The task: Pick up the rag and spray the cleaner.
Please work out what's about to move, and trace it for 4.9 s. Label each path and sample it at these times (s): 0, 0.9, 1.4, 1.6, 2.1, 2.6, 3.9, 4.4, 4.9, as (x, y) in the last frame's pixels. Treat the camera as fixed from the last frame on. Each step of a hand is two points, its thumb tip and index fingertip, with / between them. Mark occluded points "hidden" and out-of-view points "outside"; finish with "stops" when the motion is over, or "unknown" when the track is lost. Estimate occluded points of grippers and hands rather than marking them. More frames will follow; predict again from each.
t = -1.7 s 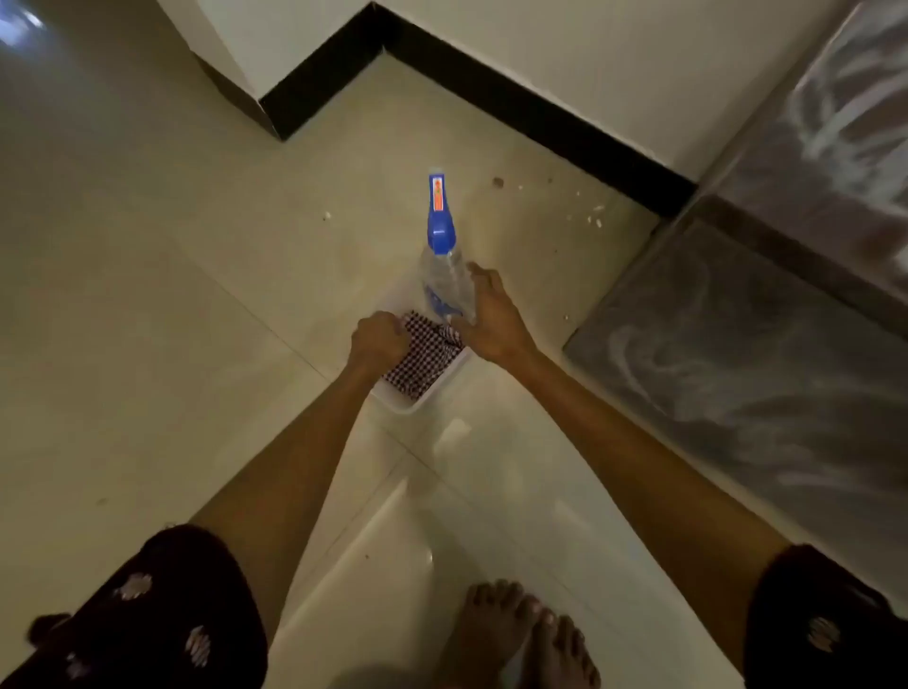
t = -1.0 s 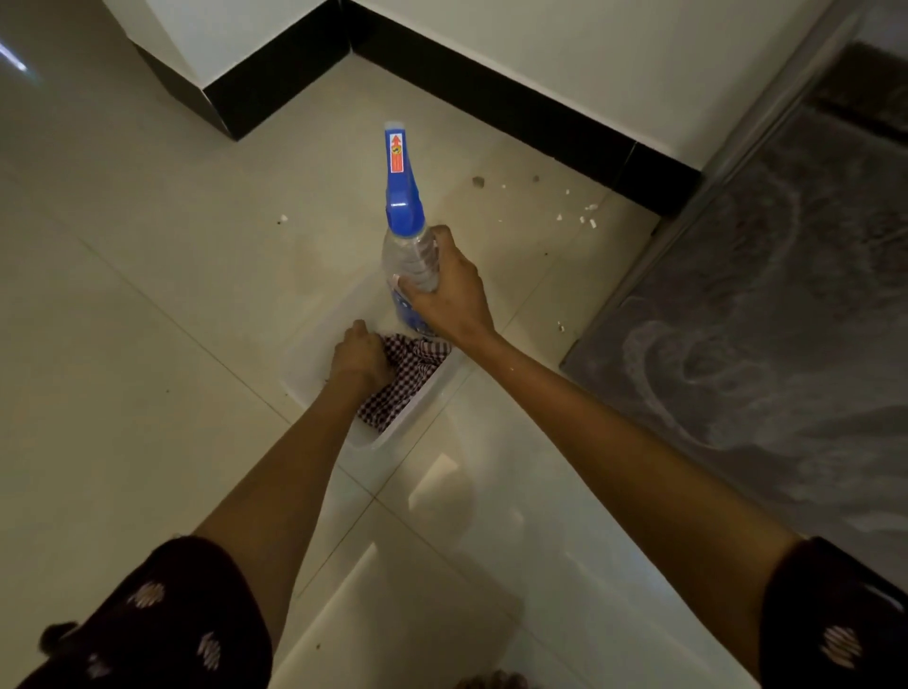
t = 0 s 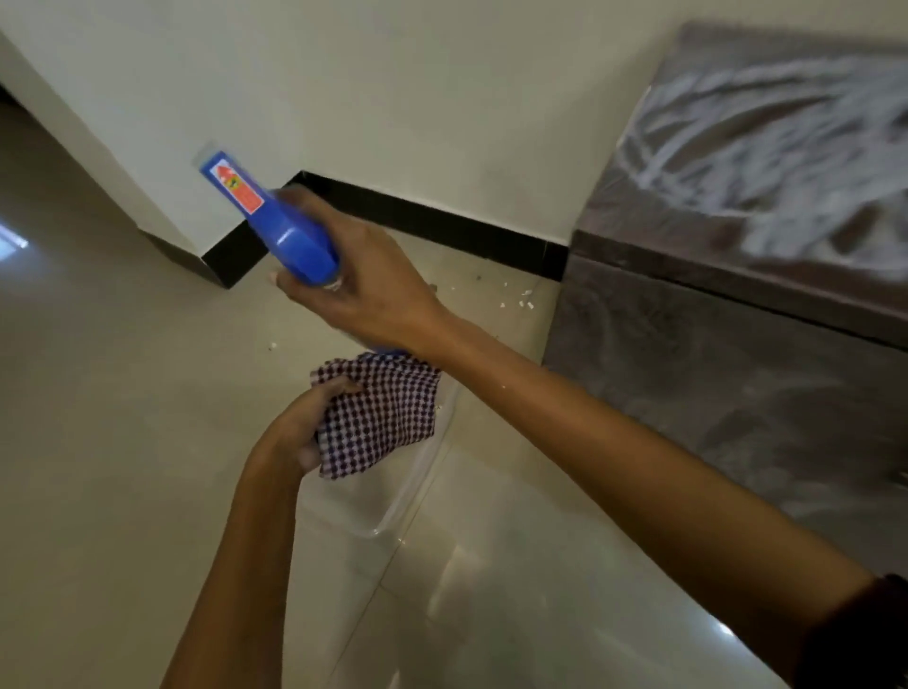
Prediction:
clear spray bottle with blue trigger: (348, 291) (652, 644) outside outside hidden hidden hidden hidden hidden
maroon and white checkered rag: (376, 409) (375, 357) (405, 376) (406, 380) (427, 341) (461, 333) (499, 279) (480, 280) (454, 254)
left hand: (368, 391)/(375, 394) (303, 317)/(371, 310) (297, 331)/(397, 322) (292, 332)/(389, 325) (300, 293)/(409, 285) (331, 274)/(445, 269) (356, 206)/(477, 212) (353, 204)/(492, 207) (312, 194)/(445, 192)
right hand: (282, 268)/(286, 188) (419, 438)/(446, 395) (467, 396)/(512, 362) (532, 410)/(570, 360) (563, 476)/(609, 446) (579, 412)/(640, 374) (752, 294)/(842, 356) (562, 333)/(621, 267) (596, 363)/(637, 339)

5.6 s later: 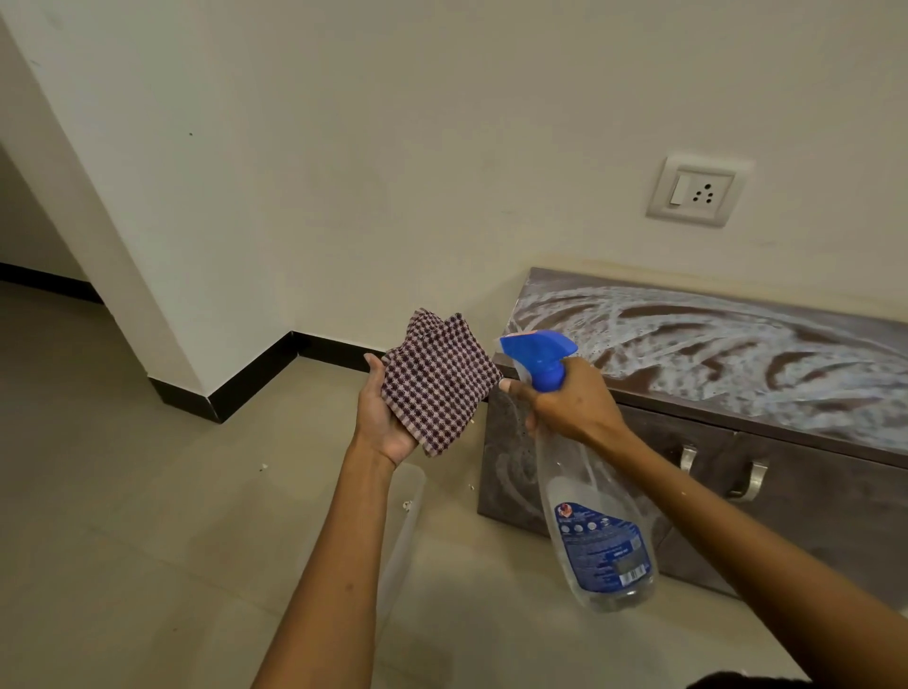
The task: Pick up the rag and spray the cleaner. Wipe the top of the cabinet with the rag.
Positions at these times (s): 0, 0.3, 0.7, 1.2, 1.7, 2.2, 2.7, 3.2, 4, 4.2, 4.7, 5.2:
clear spray bottle with blue trigger: (579, 483) (526, 474) (408, 442) (376, 452) (376, 470) (381, 470) (382, 465) stops
maroon and white checkered rag: (438, 381) (402, 401) (329, 453) (321, 495) (334, 511) (331, 505) (348, 483) (561, 335) (585, 334) (571, 346) (580, 373) (532, 367)
left hand: (377, 356)/(425, 358) (342, 387)/(388, 381) (275, 451)/(319, 439) (293, 484)/(316, 481) (308, 503)/(327, 497) (301, 498)/(325, 490) (306, 473)/(335, 463) (515, 280)/(553, 298) (512, 324)/(524, 315) (493, 334)/(500, 330) (474, 321)/(505, 336) (450, 323)/(499, 345)
right hand: (504, 375)/(526, 388) (460, 389)/(477, 391) (357, 393)/(382, 369) (341, 423)/(364, 396) (342, 444)/(362, 420) (359, 474)/(396, 460) (382, 451)/(377, 457) (578, 297)/(568, 316) (546, 331)/(570, 336) (544, 328)/(571, 308) (561, 365)/(545, 335) (514, 381)/(490, 349)

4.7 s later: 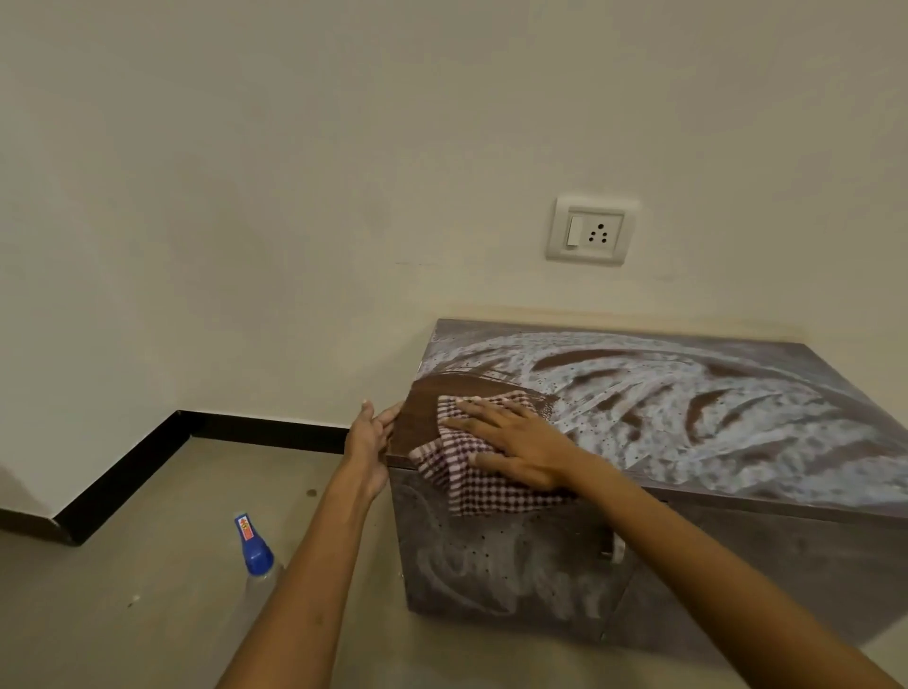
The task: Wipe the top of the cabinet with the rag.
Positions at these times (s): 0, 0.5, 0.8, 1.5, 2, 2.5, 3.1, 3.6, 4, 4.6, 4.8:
maroon and white checkered rag: (490, 455) (433, 454) (420, 452) (566, 461) (522, 428) (487, 422) (446, 393) (467, 353) (465, 334) (518, 339) (611, 345)
left hand: (364, 401)/(408, 410) (334, 408)/(400, 422) (378, 402)/(403, 415) (474, 420)/(469, 431) (459, 408)/(458, 410) (405, 381)/(409, 381) (391, 381)/(405, 391) (412, 382)/(417, 380) (417, 384)/(419, 372) stops
right hand: (465, 451)/(446, 410) (411, 478)/(382, 437) (382, 463)/(379, 416) (552, 448)/(527, 412) (498, 420)/(487, 391) (462, 414)/(459, 380) (420, 389)/(408, 365) (446, 344)/(453, 328) (452, 324)/(455, 310) (504, 328)/(503, 312) (600, 333)/(603, 320)

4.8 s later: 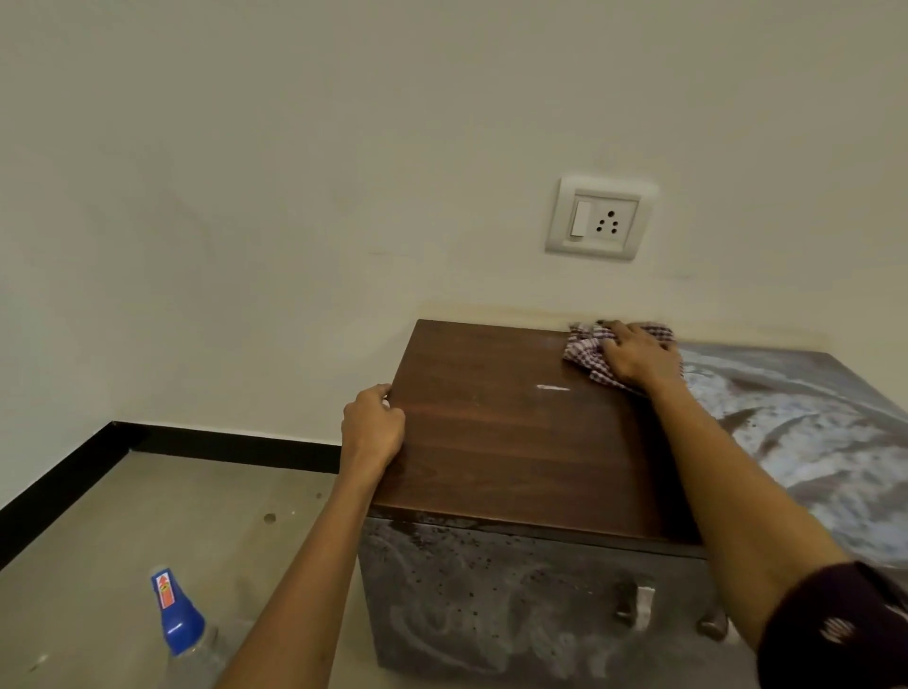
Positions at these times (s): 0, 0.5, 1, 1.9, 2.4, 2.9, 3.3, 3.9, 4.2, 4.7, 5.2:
maroon and white checkered rag: (619, 354) (518, 347) (424, 371) (572, 416) (493, 503) (692, 530) (714, 492) (783, 522) (881, 489) (805, 434) (669, 390)
left hand: (385, 402)/(392, 382) (379, 386)/(401, 392) (328, 364)/(360, 382) (347, 367)/(387, 389) (354, 379)/(381, 389) (591, 429)/(597, 428) (647, 446)/(640, 445) (650, 461)/(640, 445) (654, 459)/(641, 439) (649, 460)/(637, 450) (661, 455)/(645, 433)
right hand: (607, 340)/(608, 324) (485, 333)/(507, 316) (387, 371)/(390, 345) (535, 410)/(535, 377) (460, 522)/(430, 467) (651, 536)/(621, 467) (657, 476)/(645, 430) (745, 514)/(705, 457) (831, 461)/(819, 427) (775, 420)/(762, 389) (652, 386)/(638, 358)

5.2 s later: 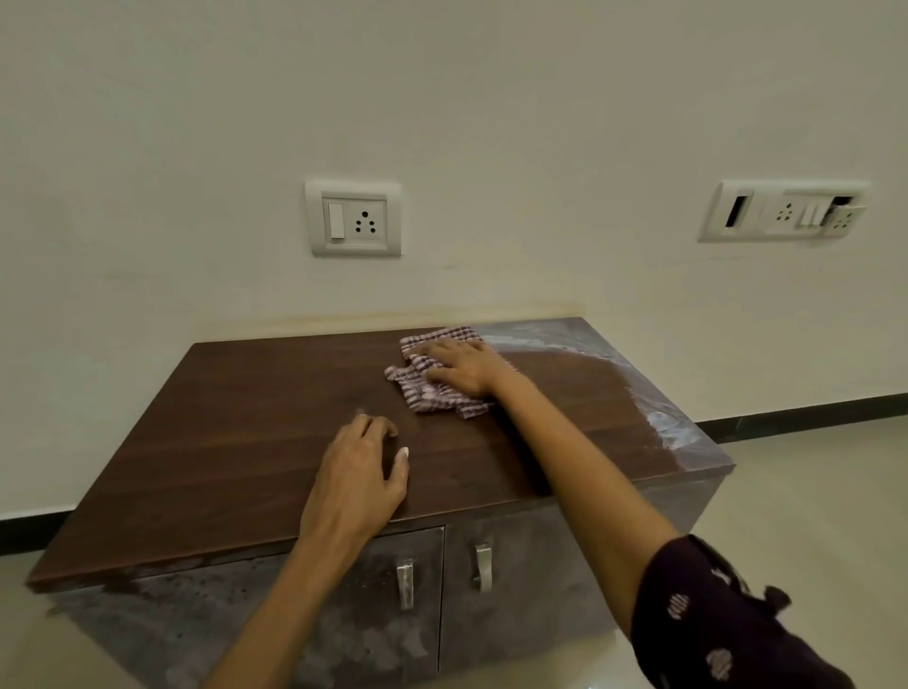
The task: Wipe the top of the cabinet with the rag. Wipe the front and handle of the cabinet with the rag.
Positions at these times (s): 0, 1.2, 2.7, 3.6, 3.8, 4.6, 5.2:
maroon and white checkered rag: (444, 372) (548, 338) (667, 440) (470, 491) (355, 507) (223, 529) (195, 608)
left hand: (406, 438)/(397, 420) (410, 432)/(413, 412) (491, 439)/(496, 422) (417, 409)/(430, 398) (319, 425)/(333, 414) (104, 552)/(129, 514) (55, 599)/(91, 541)
right hand: (425, 371)/(418, 347) (526, 329)/(535, 311) (656, 422)/(653, 391) (410, 491)/(418, 432) (282, 511)/(304, 447) (193, 591)/(146, 538) (159, 674)/(101, 635)

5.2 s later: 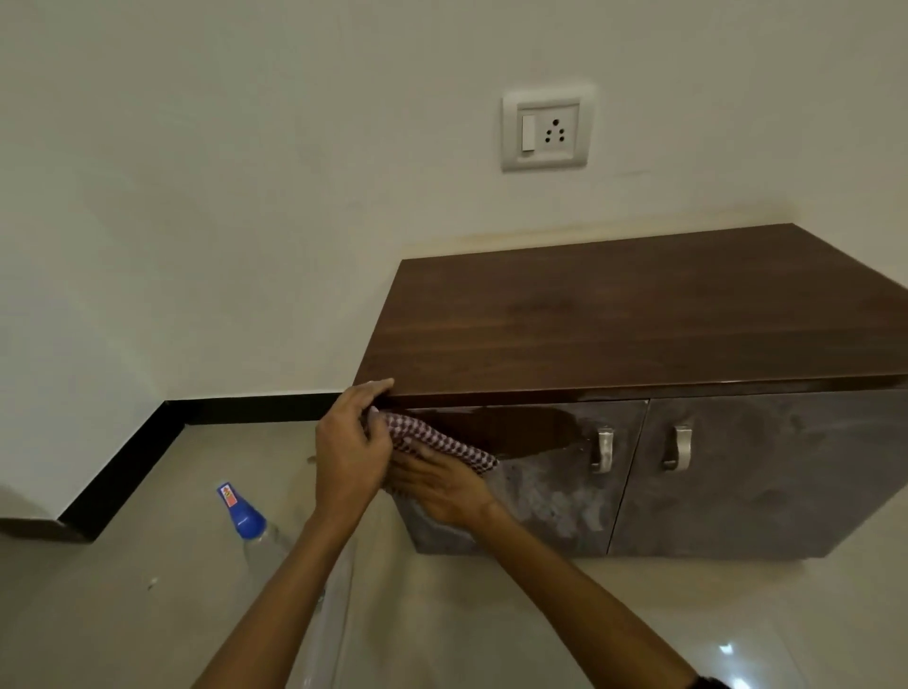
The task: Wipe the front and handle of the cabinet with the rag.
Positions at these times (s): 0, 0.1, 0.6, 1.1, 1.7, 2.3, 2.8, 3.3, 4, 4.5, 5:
maroon and white checkered rag: (430, 449) (441, 461) (414, 431) (419, 424) (469, 438) (473, 512) (469, 527) (458, 541) (470, 513) (480, 489) (527, 469)
left hand: (371, 407)/(384, 375) (366, 408)/(380, 376) (343, 413)/(340, 377) (343, 412)/(339, 380) (361, 406)/(346, 376) (355, 430)/(358, 422) (374, 440)/(370, 438) (370, 441)/(369, 439) (372, 441)/(371, 440) (380, 445)/(367, 439) (408, 457)/(382, 445)
right hand: (411, 488)/(375, 453) (426, 498)/(387, 463) (392, 465)/(361, 435) (390, 452)/(356, 415) (441, 450)/(430, 408) (479, 532)/(451, 523) (477, 567)/(442, 551) (453, 559)/(426, 543) unknown

